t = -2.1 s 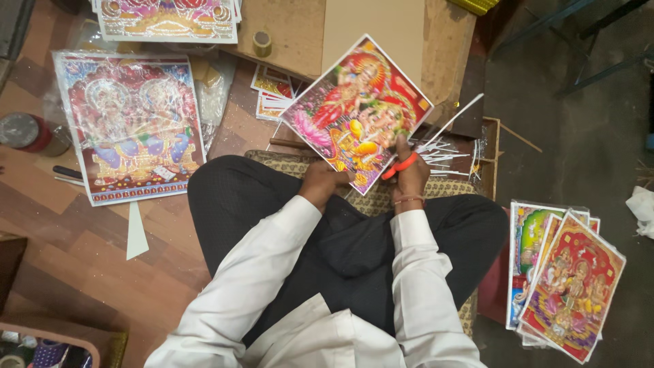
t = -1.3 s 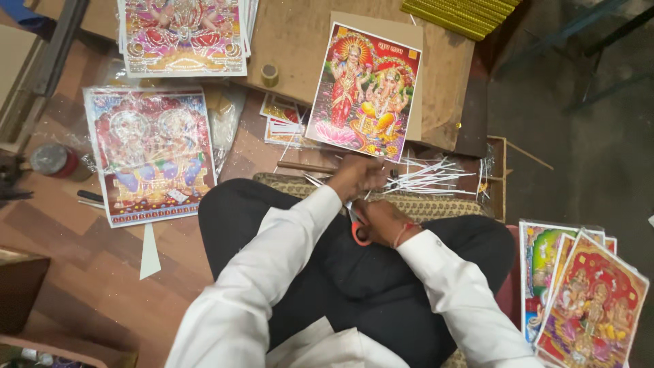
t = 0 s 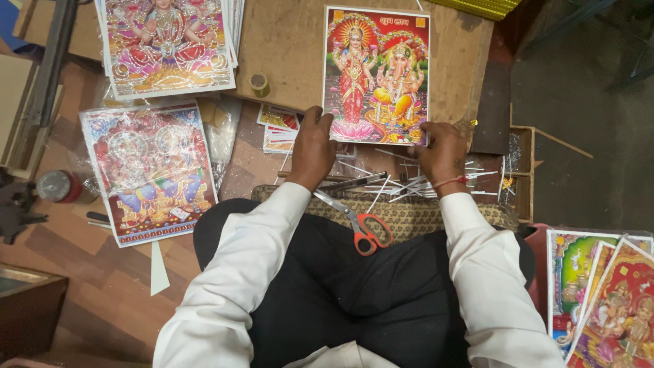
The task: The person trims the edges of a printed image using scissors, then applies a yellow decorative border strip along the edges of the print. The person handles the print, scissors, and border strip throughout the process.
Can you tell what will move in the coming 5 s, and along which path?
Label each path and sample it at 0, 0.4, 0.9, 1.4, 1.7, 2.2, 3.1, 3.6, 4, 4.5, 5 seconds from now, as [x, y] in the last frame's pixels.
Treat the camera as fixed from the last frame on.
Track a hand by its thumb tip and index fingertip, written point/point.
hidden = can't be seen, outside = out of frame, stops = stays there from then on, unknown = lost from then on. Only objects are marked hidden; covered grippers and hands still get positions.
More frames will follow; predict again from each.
left hand: [333, 143]/[331, 115] [341, 142]/[333, 110] [343, 142]/[328, 102] [345, 131]/[332, 103] [332, 136]/[316, 111] [328, 130]/[321, 125] [329, 129]/[324, 125] [328, 126]/[318, 114] [333, 121]/[324, 115] [333, 126]/[332, 121] [332, 127]/[332, 120]
right hand: [413, 150]/[422, 126] [410, 147]/[426, 127] [406, 144]/[425, 130] [406, 147]/[425, 134] [400, 151]/[415, 134] [416, 142]/[424, 144] [418, 140]/[426, 145] [418, 142]/[425, 145] [420, 139]/[427, 142] stops

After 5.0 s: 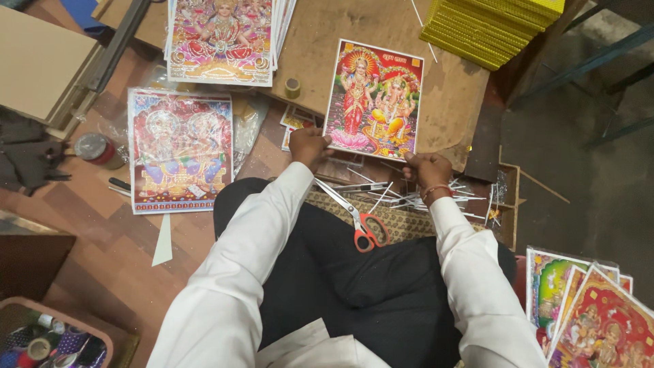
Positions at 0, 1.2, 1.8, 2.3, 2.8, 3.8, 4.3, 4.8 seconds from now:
plastic-wrapped red and blue deity poster: [181, 151] [183, 134] [183, 135] [99, 104] [30, 117] [388, 227] [580, 286] [560, 317]
left hand: [330, 138]/[330, 132] [166, 165]/[145, 162] [156, 170]/[146, 160] [75, 161]/[62, 151] [35, 159]/[30, 155] unknown
right hand: [407, 153]/[412, 157] [430, 141]/[431, 139] [409, 150]/[412, 147] [401, 155]/[403, 152] [392, 158]/[394, 155] [306, 267]/[331, 215] [577, 359]/[595, 357] [562, 359]/outside

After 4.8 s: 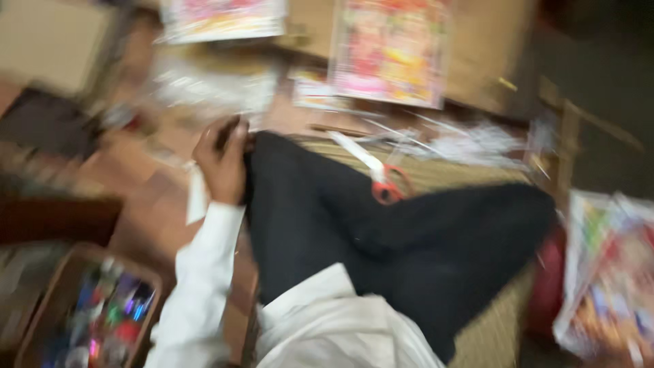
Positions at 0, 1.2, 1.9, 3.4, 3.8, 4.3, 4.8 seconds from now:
clear plastic cover sheet: hidden hidden hidden hidden hidden [424, 29] outside
left hand: [245, 134]/[241, 123] [185, 58]/[193, 51] [217, 44]/[206, 37] [140, 145]/[140, 141] [134, 57]/[151, 38] [350, 10]/outside outside
right hand: [619, 326]/[643, 337] [526, 177]/[537, 177] [482, 183]/[495, 178] [486, 197]/[496, 197] [438, 157]/[490, 109] [504, 27]/[503, 19] outside

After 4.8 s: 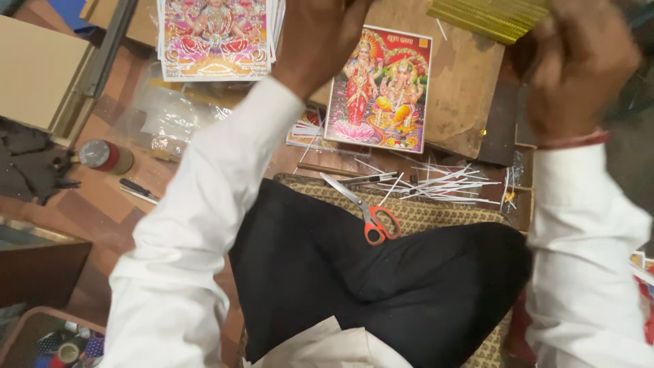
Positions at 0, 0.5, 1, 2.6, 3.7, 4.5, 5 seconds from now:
red Lakshmi and Ganesha print: [379, 90] [379, 90] [378, 92] [381, 105] stops
clear plastic cover sheet: [445, 46] [380, 90] [378, 95] [379, 112] stops
left hand: [362, 20]/[360, 16] [333, 134]/[338, 129] [327, 142]/[332, 129] [387, 57]/[374, 69] unknown
right hand: [546, 44]/[543, 33] [410, 146]/[408, 137] [408, 158]/[416, 136] [389, 178]/[387, 172] [386, 173]/[387, 158] [422, 173]/[439, 129] [419, 169]/[430, 139]

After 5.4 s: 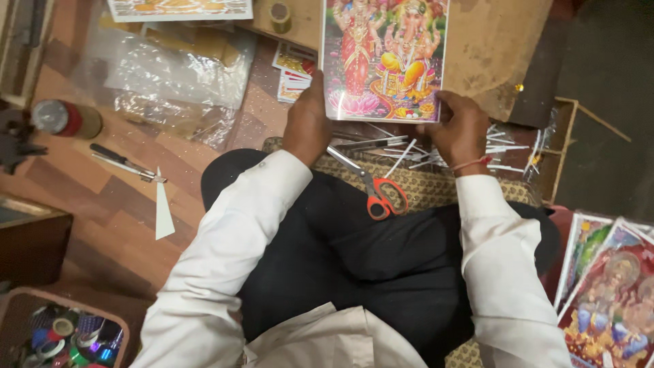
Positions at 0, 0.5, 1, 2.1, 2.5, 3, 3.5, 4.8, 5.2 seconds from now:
red Lakshmi and Ganesha print: [384, 47] [380, 35] [384, 33] [384, 36] [382, 39] [381, 46] [381, 46] stops
left hand: [324, 114]/[322, 76] [324, 104]/[310, 60] [318, 105]/[310, 55] [315, 110]/[304, 61] [320, 112]/[302, 61] [317, 112]/[305, 63] [315, 113]/[304, 64] [319, 116]/[317, 83] [316, 110]/[318, 103]
right hand: [421, 129]/[438, 94] [432, 74]/[458, 43] outside outside outside outside outside/[447, 0] [436, 57]/[452, 27] [412, 131]/[424, 95]

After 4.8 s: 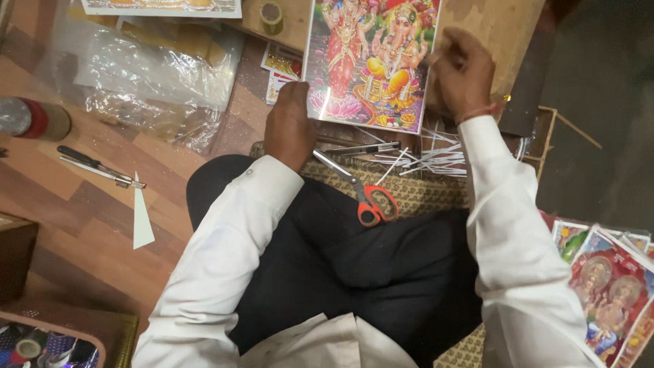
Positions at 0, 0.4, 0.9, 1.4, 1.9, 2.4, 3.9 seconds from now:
red Lakshmi and Ganesha print: [373, 51] [369, 49] [371, 47] [375, 42] [379, 40] [377, 38] [382, 55]
clear plastic cover sheet: [373, 51] [369, 49] [371, 47] [375, 42] [379, 40] [377, 38] [382, 55]
yellow decorative border tape roll: [271, 17] [271, 17] [271, 17] [271, 17] [271, 17] hidden [287, 138]
left hand: [310, 121]/[308, 87] [306, 114]/[309, 107] [310, 114]/[311, 113] [316, 118]/[320, 117] [315, 106]/[305, 86] [279, 31]/[280, 13] [317, 146]/[296, 142]
right hand: [427, 64]/[444, 34] [403, 138]/[416, 102] [410, 132]/[420, 109] [411, 126]/[427, 103] [415, 124]/[425, 102] [421, 122]/[438, 97] [417, 140]/[420, 142]

